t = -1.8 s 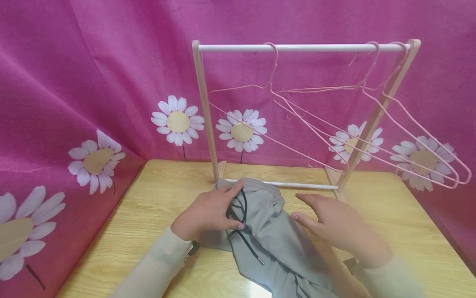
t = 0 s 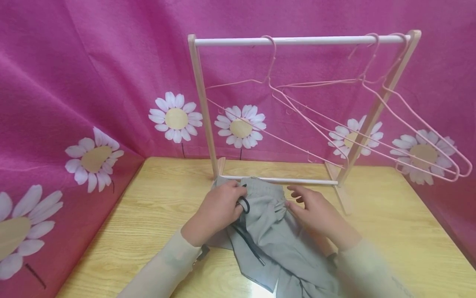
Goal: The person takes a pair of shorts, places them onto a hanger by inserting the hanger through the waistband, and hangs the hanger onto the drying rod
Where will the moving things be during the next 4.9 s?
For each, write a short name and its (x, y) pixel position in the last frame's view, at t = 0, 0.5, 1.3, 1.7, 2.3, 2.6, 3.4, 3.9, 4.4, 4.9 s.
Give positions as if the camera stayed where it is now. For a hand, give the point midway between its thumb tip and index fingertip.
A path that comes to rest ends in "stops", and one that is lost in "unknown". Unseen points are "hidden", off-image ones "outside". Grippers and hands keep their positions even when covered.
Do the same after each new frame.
left hand: (245, 199) (248, 193) (248, 202) (248, 203) (248, 206) (245, 205) (274, 181) (278, 186) (270, 195) (268, 196)
right hand: (287, 193) (289, 185) (293, 186) (290, 187) (293, 188) (295, 188) (296, 188) (296, 187) (298, 186) (308, 182)

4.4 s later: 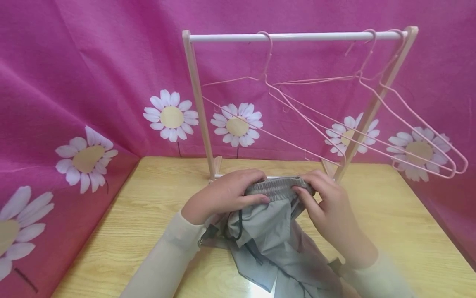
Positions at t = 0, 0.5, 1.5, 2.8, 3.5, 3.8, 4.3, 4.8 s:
gray drawstring shorts: (269, 233) (272, 232) (275, 224) (275, 219) (275, 216) (276, 215) (276, 214) (277, 210)
left hand: (268, 194) (265, 195) (255, 181) (232, 168) (224, 160) (220, 154) (217, 150) (220, 146)
right hand: (296, 185) (305, 180) (323, 166) (343, 154) (348, 152) (349, 151) (350, 151) (354, 151)

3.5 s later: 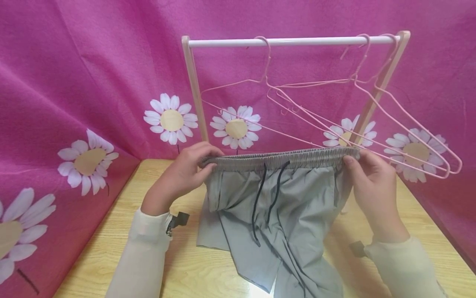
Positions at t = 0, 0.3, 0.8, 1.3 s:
left hand: (223, 162) (220, 155) (216, 152) (219, 147)

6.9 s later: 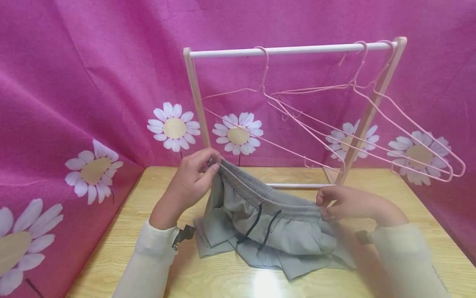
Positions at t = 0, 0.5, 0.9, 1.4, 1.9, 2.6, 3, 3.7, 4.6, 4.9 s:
pink wire hanger: (267, 115) (267, 115) (267, 115) (267, 115) (263, 115) (266, 112) (273, 112) (294, 119) (305, 136) (309, 143)
right hand: (320, 209) (334, 155) (327, 132) (305, 137) (297, 143) (302, 139) (309, 143) (339, 155) (354, 160) (357, 171)

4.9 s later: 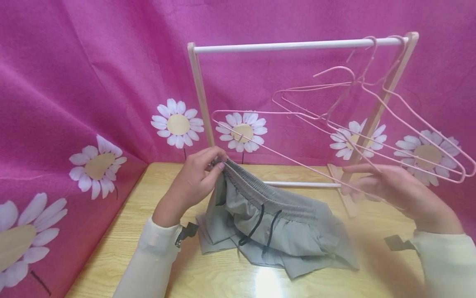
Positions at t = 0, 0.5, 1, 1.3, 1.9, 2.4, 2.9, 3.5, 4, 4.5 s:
pink wire hanger: (317, 141) (327, 144) (335, 156) (337, 162) (330, 172) (322, 173) (310, 178) (297, 181) (289, 183) (285, 184)
left hand: (229, 163) (224, 160) (219, 158) (218, 157) (219, 158) (230, 163) (237, 168) (242, 170) (243, 171) (246, 169)
right hand: (364, 171) (372, 174) (383, 178) (384, 181) (379, 186) (373, 188) (361, 191) (345, 190) (338, 195) (333, 196)

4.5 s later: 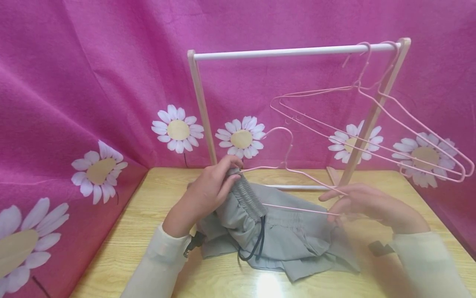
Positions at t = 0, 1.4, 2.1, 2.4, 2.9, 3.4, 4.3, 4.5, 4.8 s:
gray drawstring shorts: (263, 228) (261, 228) (261, 227) (260, 228) (260, 227) (258, 226) (258, 217) stops
pink wire hanger: (284, 186) (273, 188) (272, 186) (270, 184) (269, 182) (263, 176) (250, 167) (247, 165) (247, 164)
left hand: (245, 172) (244, 174) (243, 173) (241, 171) (240, 170) (235, 166) (226, 156) (224, 155) (223, 154)

